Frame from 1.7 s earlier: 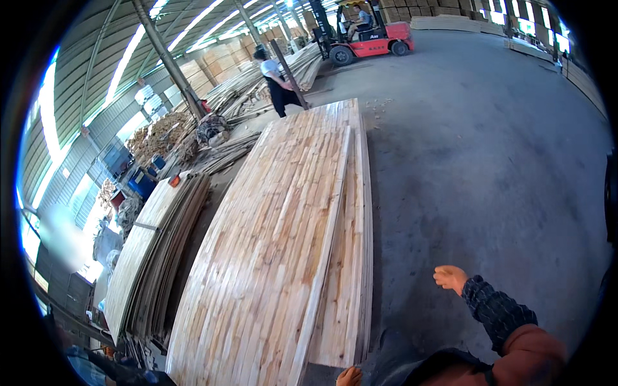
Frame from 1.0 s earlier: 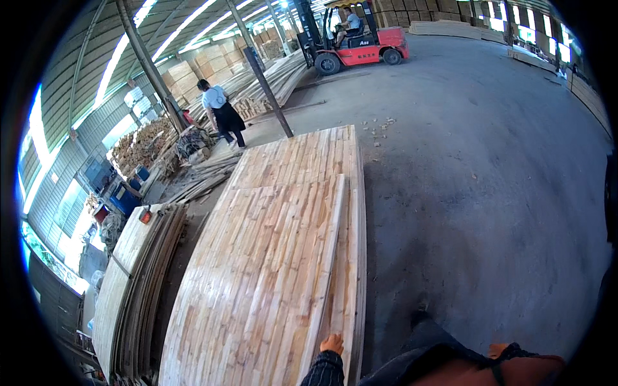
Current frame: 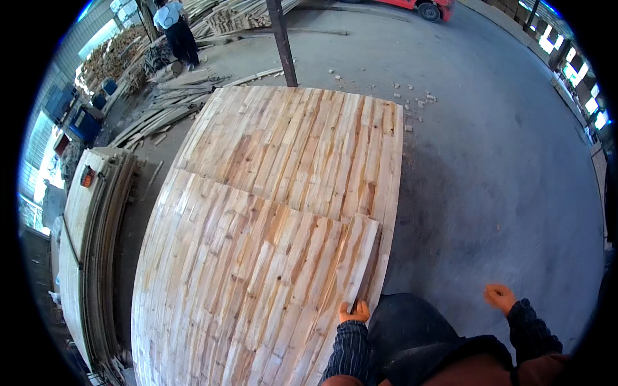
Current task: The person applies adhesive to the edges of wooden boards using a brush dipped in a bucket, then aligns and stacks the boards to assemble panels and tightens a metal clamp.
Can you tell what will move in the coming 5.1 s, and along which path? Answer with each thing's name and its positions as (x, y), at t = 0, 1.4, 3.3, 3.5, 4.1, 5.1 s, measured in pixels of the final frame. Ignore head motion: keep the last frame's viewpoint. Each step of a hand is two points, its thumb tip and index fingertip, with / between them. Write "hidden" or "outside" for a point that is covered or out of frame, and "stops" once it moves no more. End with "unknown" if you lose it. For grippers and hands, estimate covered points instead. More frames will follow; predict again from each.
glued wooden strip panel: (241, 294) (207, 268) (197, 339) stops
left hand: (347, 306)/(350, 300) (292, 274)/(289, 269) (381, 90)/(379, 92) (382, 102)/(381, 104) (277, 66)/(276, 74) (192, 85)/(194, 92)
right hand: (489, 294)/(487, 297) (312, 213)/(312, 211) (407, 42)/(407, 41) (350, 23)/(351, 24) (296, 35)/(299, 35) (218, 48)/(223, 50)

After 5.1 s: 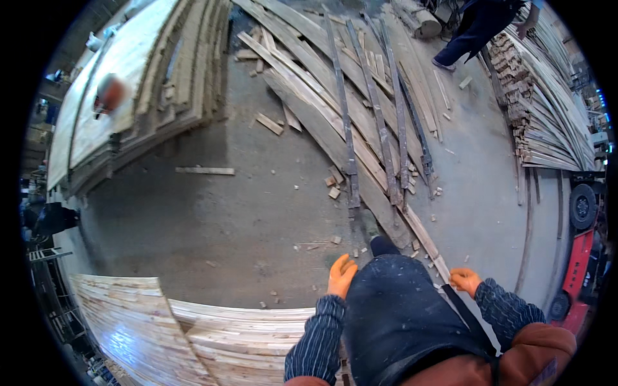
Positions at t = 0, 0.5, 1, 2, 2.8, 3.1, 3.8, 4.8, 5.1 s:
long metal bar clamp: (345, 118) (345, 118) (337, 113) (223, 90) (148, 56) (147, 58) (143, 66) (125, 80) (125, 80)
red glue pot with handle and brush: (110, 95) (110, 95) (110, 95) (110, 95) (110, 95) (110, 95) (110, 95) (88, 116) (78, 201)
left hand: (354, 267)/(346, 257) (361, 222)/(346, 219) (356, 232)/(355, 241) (170, 325)/(173, 324) (125, 171)/(130, 181) (128, 170)/(130, 180) (137, 172)/(140, 181) (123, 173)/(132, 177) (126, 181)/(137, 182)
right hand: (452, 277)/(451, 274) (480, 278)/(481, 280) (459, 246)/(459, 248) (215, 142)/(216, 145) (137, 74)/(143, 78) (134, 83)/(140, 85) (134, 103)/(140, 105) (102, 130)/(104, 130) (94, 191)/(101, 190)

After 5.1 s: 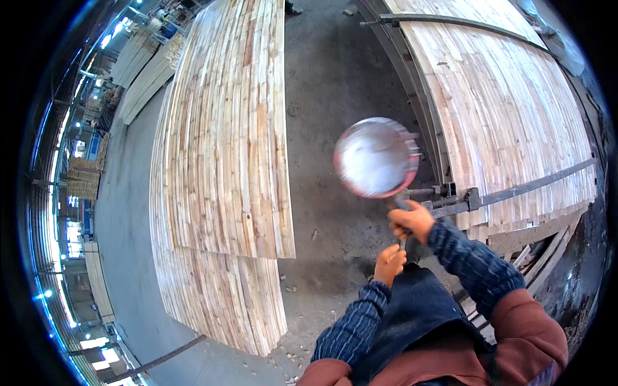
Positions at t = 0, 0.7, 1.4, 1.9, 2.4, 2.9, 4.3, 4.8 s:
glued wooden strip panel: (227, 121) (227, 121) (227, 121) (227, 121) (227, 121) (227, 121) (198, 174) (188, 167)
long metal bar clamp: (517, 191) (517, 191) (545, 181) (556, 189) (567, 193) (544, 182) (182, 276) (182, 276)
red glue pot with handle and brush: (377, 158) (258, 182) stops
left hand: (400, 252)/(398, 248) (374, 257)/(372, 251) (417, 221)/(413, 218) (409, 235)/(412, 221) (409, 237)/(410, 222) (414, 229)/(415, 212) (223, 255)/(233, 253) (201, 236)/(211, 233)
right hand: (391, 217)/(392, 208) (380, 229)/(378, 229) (496, 188)/(504, 195) (494, 204)/(492, 207) (494, 209)/(489, 213) (496, 212)/(495, 221) (281, 241)/(279, 239) (280, 243)/(284, 241)

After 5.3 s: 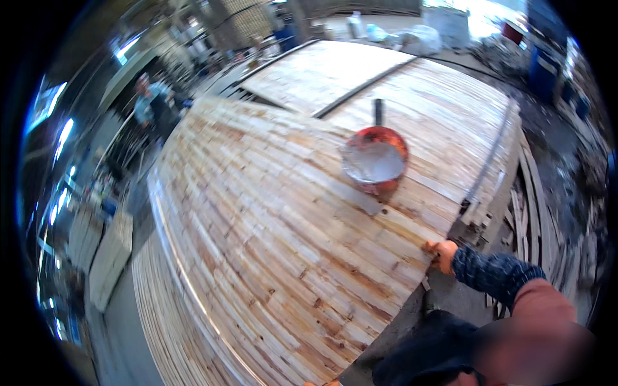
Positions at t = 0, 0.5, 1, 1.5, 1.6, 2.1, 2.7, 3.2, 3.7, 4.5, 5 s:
glued wooden strip panel: (280, 217) (284, 216) (282, 210) (315, 186) (340, 179) (362, 159) (339, 193) (365, 222) (327, 178) stops
long metal bar clamp: (491, 154) (491, 154) (491, 154) (491, 154) (491, 154) (491, 154) (491, 154) (491, 154) (491, 154) outside outside
left hand: (305, 380)/(316, 373) (307, 368)/(319, 365) (319, 362)/(330, 360) (360, 376)/(354, 376) (399, 365)/(379, 363) (416, 300)/(423, 289) outside (399, 378)/(387, 381) outside outside (431, 278)/(408, 267)
right hand: (426, 244)/(424, 250) (430, 259)/(429, 249) (430, 266)/(432, 260) (452, 241)/(451, 235) (460, 219)/(462, 217) (474, 247)/(467, 257) (460, 260)/(454, 273) (425, 317)/(417, 324) (475, 276)/(476, 292) (453, 361)/(452, 364) (470, 193)/(467, 195)

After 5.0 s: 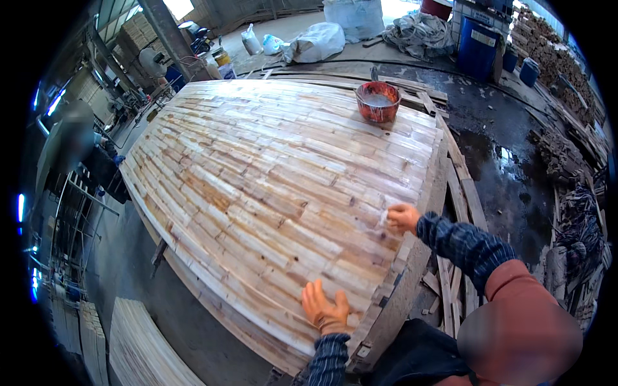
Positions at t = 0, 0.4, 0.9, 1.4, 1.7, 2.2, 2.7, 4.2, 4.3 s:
long metal bar clamp: (299, 380) (295, 384) outside outside outside outside outside (303, 375) (303, 376)
red glue pot with handle and brush: (378, 101) (378, 101) (376, 110) (304, 222) (263, 263) (268, 259) stops
left hand: (337, 294)/(316, 285) (351, 260)/(326, 255) (355, 256)/(329, 253) (357, 269)/(345, 265) (374, 382)/(369, 373) outside outside (316, 382)/(301, 362) (316, 383)/(301, 362)
right hand: (388, 213)/(388, 213) (391, 132)/(394, 116) (382, 125)/(386, 125) (331, 249)/(328, 239) (286, 302)/(287, 272) (322, 349)/(315, 316) (320, 369)/(323, 348) (311, 376)/(317, 379) (310, 377)/(316, 381)

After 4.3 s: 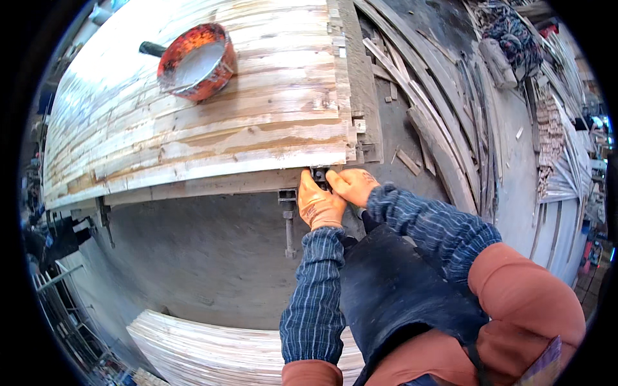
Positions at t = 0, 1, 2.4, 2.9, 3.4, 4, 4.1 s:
glued wooden strip panel: (193, 104) (205, 103) (182, 125) (189, 124) (199, 127) (210, 131) (210, 131)
long metal bar clamp: (321, 179) (321, 198) (326, 201) (325, 206) (326, 211) (322, 211) (321, 212)
left hand: (340, 182)/(305, 169) (332, 210)/(315, 207) (338, 235)/(342, 240) (336, 240)/(344, 247) (339, 246)/(338, 253) (331, 250)/(327, 253) (326, 250)/(342, 258)
right hand: (328, 175)/(339, 186) (330, 155)/(334, 176) (337, 144)/(340, 154) (340, 151)/(338, 171) (330, 174)/(332, 186) (333, 201)/(328, 190) (333, 204)/(329, 198)

